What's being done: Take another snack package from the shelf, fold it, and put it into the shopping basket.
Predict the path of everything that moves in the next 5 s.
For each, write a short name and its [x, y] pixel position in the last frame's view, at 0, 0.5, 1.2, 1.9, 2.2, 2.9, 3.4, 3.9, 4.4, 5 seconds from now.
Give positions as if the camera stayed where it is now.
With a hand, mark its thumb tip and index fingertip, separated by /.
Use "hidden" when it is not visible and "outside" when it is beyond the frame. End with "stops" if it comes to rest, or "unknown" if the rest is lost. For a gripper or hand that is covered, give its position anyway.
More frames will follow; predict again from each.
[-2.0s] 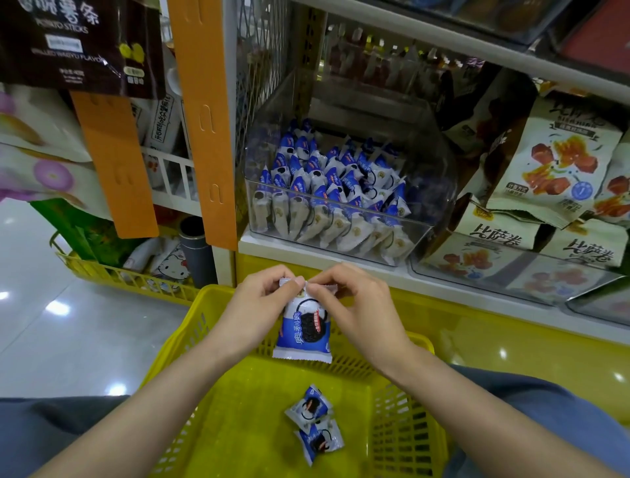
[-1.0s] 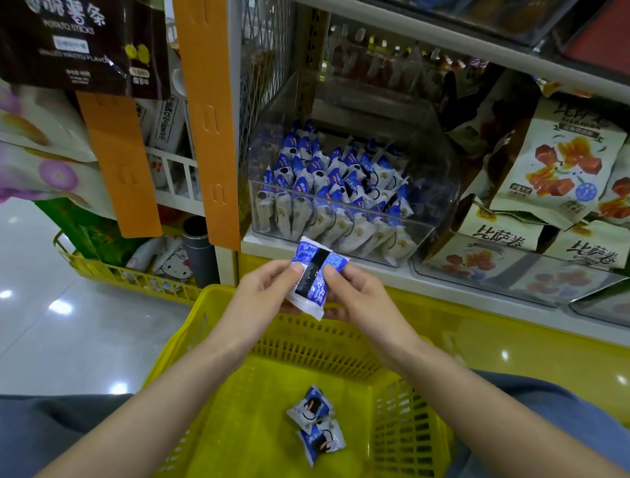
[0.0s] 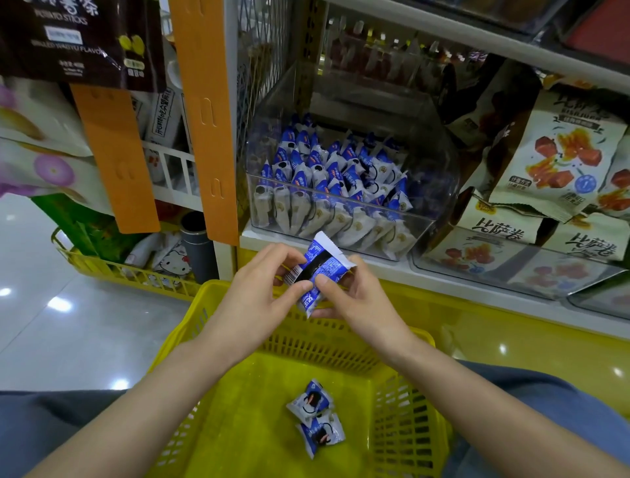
blue and white cookie packet: [320, 270] [308, 287] [307, 279] [313, 264] [296, 277] [314, 245] [351, 103] [328, 120] hidden hidden
left hand: [312, 282]/[309, 264] [300, 279]/[293, 275] [294, 277]/[298, 266] [307, 285]/[315, 257] [280, 248]/[307, 265] [304, 207]/[309, 217] [302, 180]/[300, 188] [297, 180]/[294, 198] stops
right hand: [314, 273]/[320, 263] [297, 291]/[305, 283] [293, 298]/[298, 271] [302, 288]/[310, 254] [294, 291]/[306, 255] [313, 267]/[307, 248] [361, 109]/[361, 122] [327, 119]/[335, 116] [340, 112]/[336, 126] [341, 133]/[346, 133]

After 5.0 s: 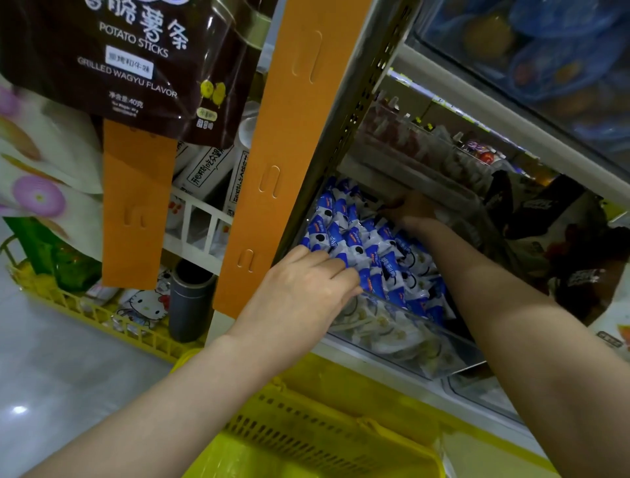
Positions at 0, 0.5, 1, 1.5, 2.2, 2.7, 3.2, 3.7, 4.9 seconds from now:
blue and white cookie packet: hidden [403, 203] [382, 402] [332, 468] [349, 422] outside outside [354, 405] [341, 475]
left hand: [359, 280]/[346, 294] [365, 289]/[364, 278] [373, 392]/[371, 381] [329, 404]/[323, 438] [337, 412]/[329, 398] [342, 430]/[347, 445] [347, 417]/[340, 439] [334, 402]/[335, 402] [339, 409]/[340, 439]
right hand: [377, 208]/[380, 208] [416, 183]/[419, 182] [394, 380]/[406, 368] [336, 448]/[344, 449] [364, 434]/[358, 428] [335, 453]/[342, 447] [350, 437]/[353, 448] [374, 413]/[375, 412] [346, 423]/[345, 427]

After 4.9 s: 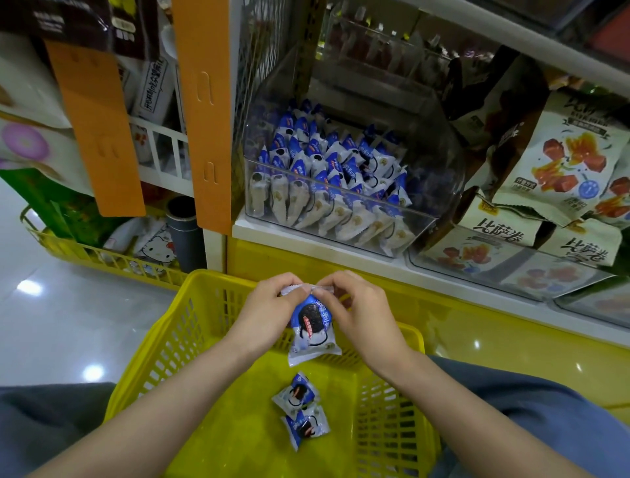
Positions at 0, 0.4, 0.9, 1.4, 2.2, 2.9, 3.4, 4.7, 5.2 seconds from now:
blue and white cookie packet: [312, 324] [319, 283] [340, 282] [324, 285] [305, 305] [310, 293] [320, 288] [313, 285] [304, 259]
left hand: [309, 283]/[309, 299] [315, 287]/[305, 279] [343, 309]/[342, 289] [320, 299]/[320, 278] [303, 276]/[296, 285] [303, 282]/[305, 279] [314, 291]/[312, 281] [296, 252]/[302, 261] [282, 229]/[289, 240]
right hand: [313, 289]/[313, 293] [346, 267]/[339, 272] [337, 265]/[313, 276] [333, 273]/[309, 277] [302, 296]/[292, 277] [313, 281]/[304, 274] [313, 289]/[313, 271] [334, 259]/[328, 269] [312, 283]/[325, 257]

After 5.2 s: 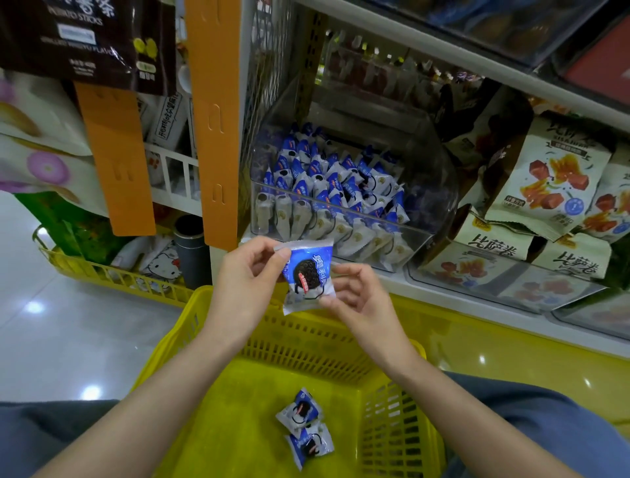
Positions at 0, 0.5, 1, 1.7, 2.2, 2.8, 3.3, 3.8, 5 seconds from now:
blue and white cookie packet: [308, 275] [338, 250] [357, 114] [335, 139] hidden hidden hidden hidden hidden
blue and white cookie packet: hidden hidden hidden hidden hidden hidden [349, 125] [327, 279] [339, 279]
left hand: [287, 247]/[294, 257] [309, 209]/[316, 224] [312, 192]/[304, 202] [308, 192]/[301, 207] [310, 193]/[305, 205] [309, 193]/[304, 205] [312, 195]/[316, 189] [334, 253]/[339, 247] [320, 293]/[321, 292]
right hand: [316, 298]/[328, 273] [352, 257]/[337, 241] [360, 119]/[369, 108] [333, 139]/[337, 136] [369, 115]/[370, 128] [361, 144]/[363, 147] [363, 101]/[366, 97] [344, 246]/[329, 251] [366, 262]/[360, 270]

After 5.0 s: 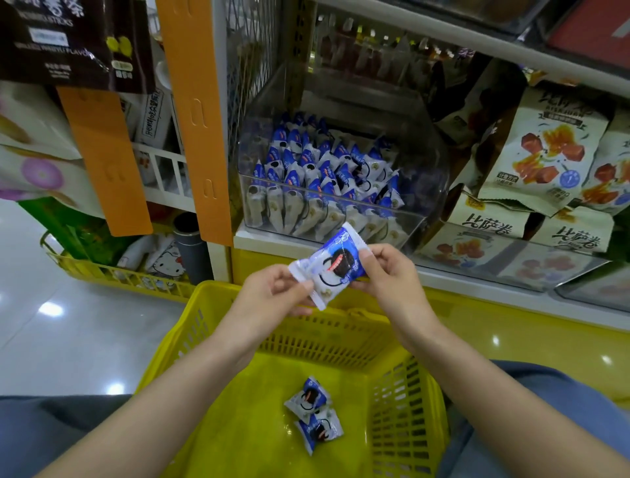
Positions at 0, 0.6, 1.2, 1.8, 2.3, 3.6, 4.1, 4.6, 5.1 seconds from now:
blue and white cookie packet: [332, 266] [306, 300] [301, 308] [301, 262] [316, 275] [300, 291] [303, 302] [293, 293] [298, 296]
left hand: [313, 282]/[314, 281] [302, 270]/[303, 271] [305, 269]/[308, 284] [296, 257]/[309, 260] [308, 274]/[306, 250] [290, 271]/[293, 262] [299, 288]/[303, 274] [285, 260]/[295, 267] [293, 263]/[296, 274]
right hand: [359, 248]/[353, 257] [311, 287]/[314, 282] [306, 281]/[310, 281] [306, 291]/[306, 283] [325, 257]/[310, 262] [294, 293]/[301, 272] [306, 278]/[296, 281] [287, 295]/[287, 270] [304, 274]/[306, 271]

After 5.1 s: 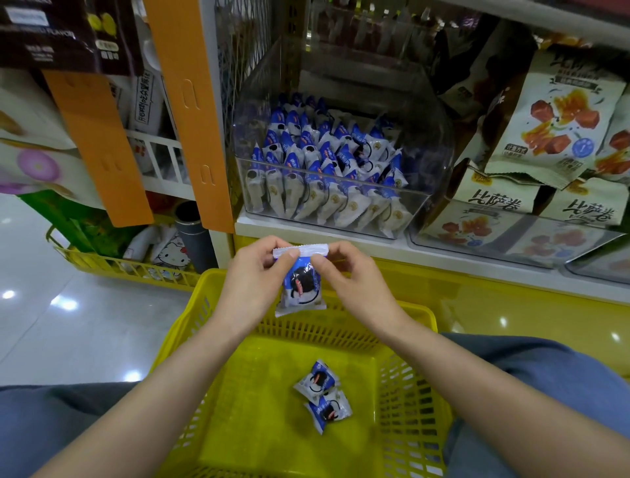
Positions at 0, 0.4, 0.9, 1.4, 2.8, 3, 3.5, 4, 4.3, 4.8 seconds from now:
blue and white cookie packet: [301, 280] [287, 258] [293, 257] [293, 244] [343, 105] hidden hidden hidden hidden hidden
blue and white cookie packet: hidden hidden hidden hidden hidden hidden hidden hidden [351, 97] [322, 194]
left hand: [295, 247]/[299, 258] [263, 231]/[271, 241] [277, 224]/[285, 238] [289, 210]/[286, 230] [297, 163]/[291, 180] [297, 163]/[293, 181] [305, 169]/[293, 183] [298, 164]/[292, 183] [305, 166]/[301, 172] [304, 200]/[303, 209]
right hand: [307, 258]/[309, 254] [311, 257]/[305, 256] [321, 253]/[314, 244] [297, 275]/[302, 242] [346, 101]/[347, 107] [350, 94]/[346, 111] [377, 107]/[381, 114] [374, 94]/[376, 98] [356, 70]/[357, 72] [337, 166]/[336, 168]

